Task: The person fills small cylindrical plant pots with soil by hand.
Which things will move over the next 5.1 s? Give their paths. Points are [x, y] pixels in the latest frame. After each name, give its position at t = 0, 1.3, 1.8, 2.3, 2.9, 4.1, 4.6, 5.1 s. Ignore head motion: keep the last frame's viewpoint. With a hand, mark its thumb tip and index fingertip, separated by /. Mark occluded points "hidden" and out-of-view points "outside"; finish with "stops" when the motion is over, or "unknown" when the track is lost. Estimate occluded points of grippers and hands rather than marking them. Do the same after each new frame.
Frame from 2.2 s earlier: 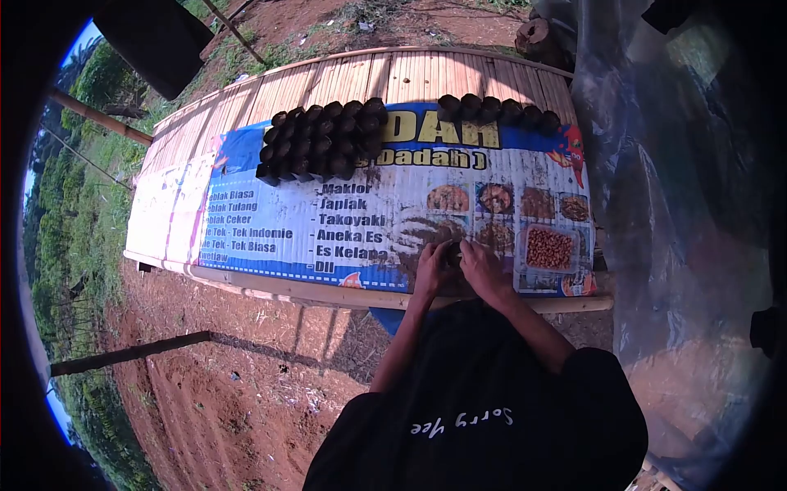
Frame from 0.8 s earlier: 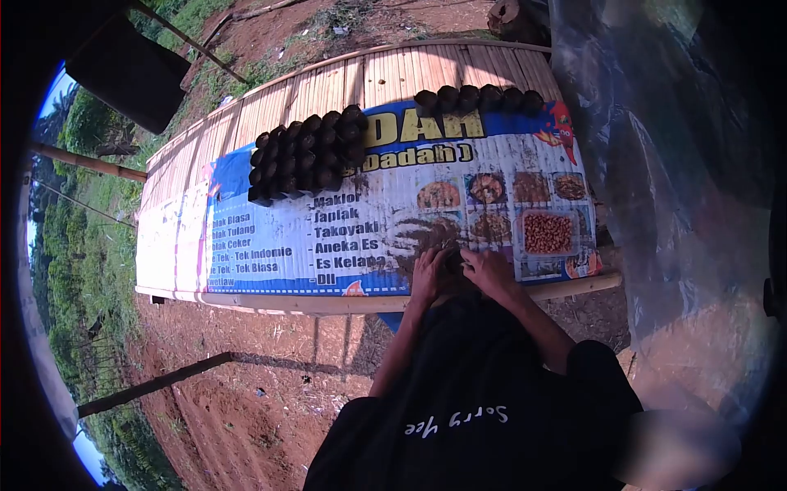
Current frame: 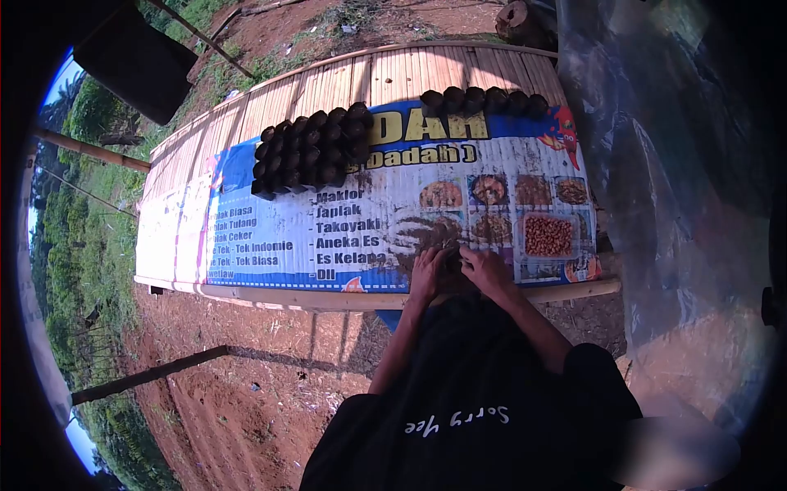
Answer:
left hand: [454, 274]/[450, 248] [456, 275]/[448, 248] [455, 275]/[449, 249] [456, 275]/[449, 249] [455, 274]/[448, 249] [455, 275]/[450, 249] [444, 272]/[444, 251] [431, 263]/[430, 253]
right hand: [464, 263]/[467, 256] [461, 266]/[461, 254] [463, 266]/[462, 253] [464, 266]/[464, 253] [465, 264]/[467, 256] [464, 261]/[465, 249] [482, 223]/[486, 209] [545, 235]/[556, 221]

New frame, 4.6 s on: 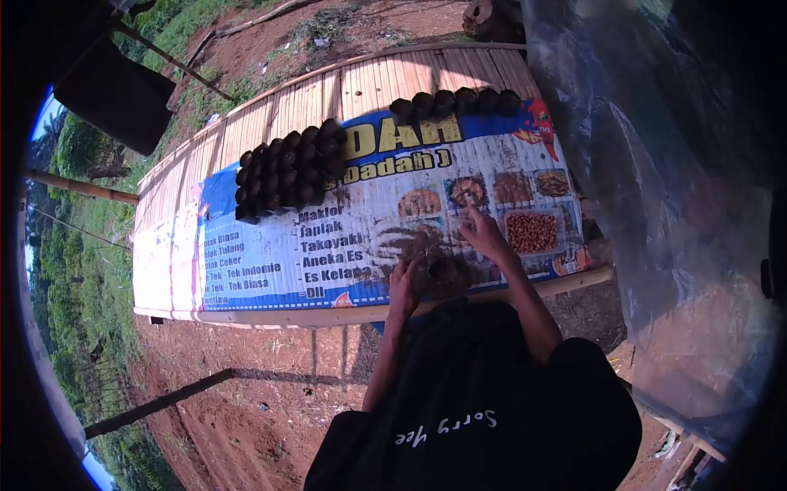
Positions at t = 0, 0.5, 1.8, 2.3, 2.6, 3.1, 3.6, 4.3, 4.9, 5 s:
left hand: [428, 280]/[426, 259] [414, 273]/[413, 262] [419, 271]/[415, 262] [421, 271]/[416, 260] [420, 273]/[415, 263] [423, 275]/[418, 265] [416, 284]/[410, 273] [409, 297]/[400, 286] [406, 303]/[396, 293] [405, 302]/[395, 291]
right hand: [460, 227]/[464, 213] [528, 231]/[539, 216] [528, 232]/[531, 226] [526, 231]/[530, 225] [530, 227]/[533, 224] [500, 238]/[501, 237] [444, 270]/[442, 264] [441, 263]/[442, 263] [439, 264]/[443, 252] [438, 265]/[441, 253]

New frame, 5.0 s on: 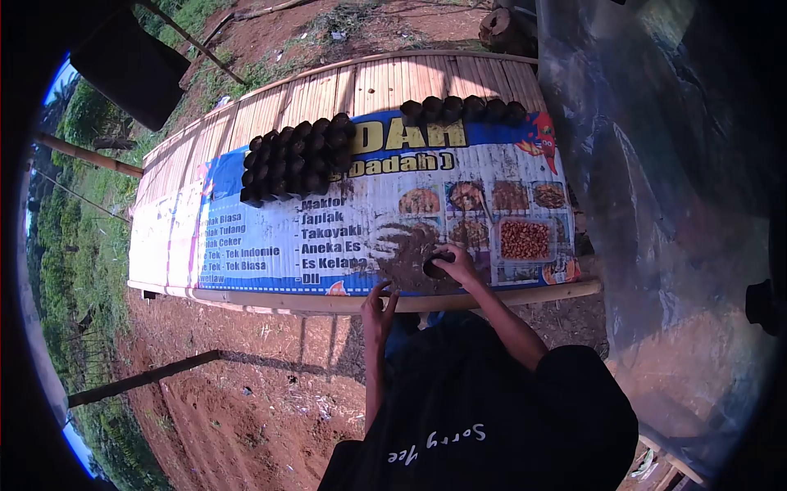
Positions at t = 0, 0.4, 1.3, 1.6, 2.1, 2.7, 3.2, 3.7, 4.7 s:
left hand: [398, 294]/[389, 283] [395, 286]/[388, 273] [423, 265]/[422, 244] [424, 265]/[422, 244] [426, 262]/[422, 254] [418, 260]/[419, 255] [416, 255]/[413, 251] [421, 256]/[415, 249] [413, 266]/[411, 260]
right hand: [432, 262]/[436, 252] [432, 263]/[436, 251] [433, 263]/[436, 255] [445, 257]/[451, 255] [441, 273]/[447, 282] [439, 267]/[443, 268] [439, 262]/[443, 264] [437, 264]/[442, 269] [434, 263]/[438, 267]

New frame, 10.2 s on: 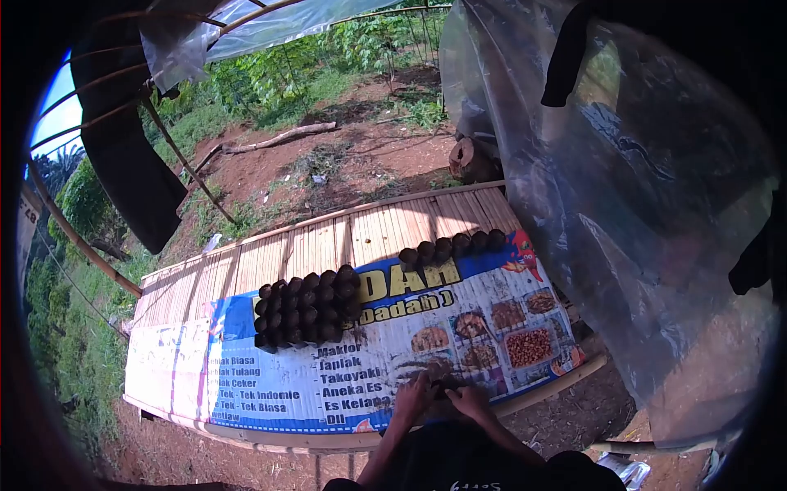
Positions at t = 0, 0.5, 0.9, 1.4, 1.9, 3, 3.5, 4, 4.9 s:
left hand: [436, 387]/[428, 379] [431, 390]/[431, 383] [431, 389]/[427, 387] [431, 393]/[425, 392] [433, 384]/[431, 380] [432, 398]/[430, 395] [430, 400]/[426, 397] [431, 390]/[428, 388] [431, 394]/[429, 391]

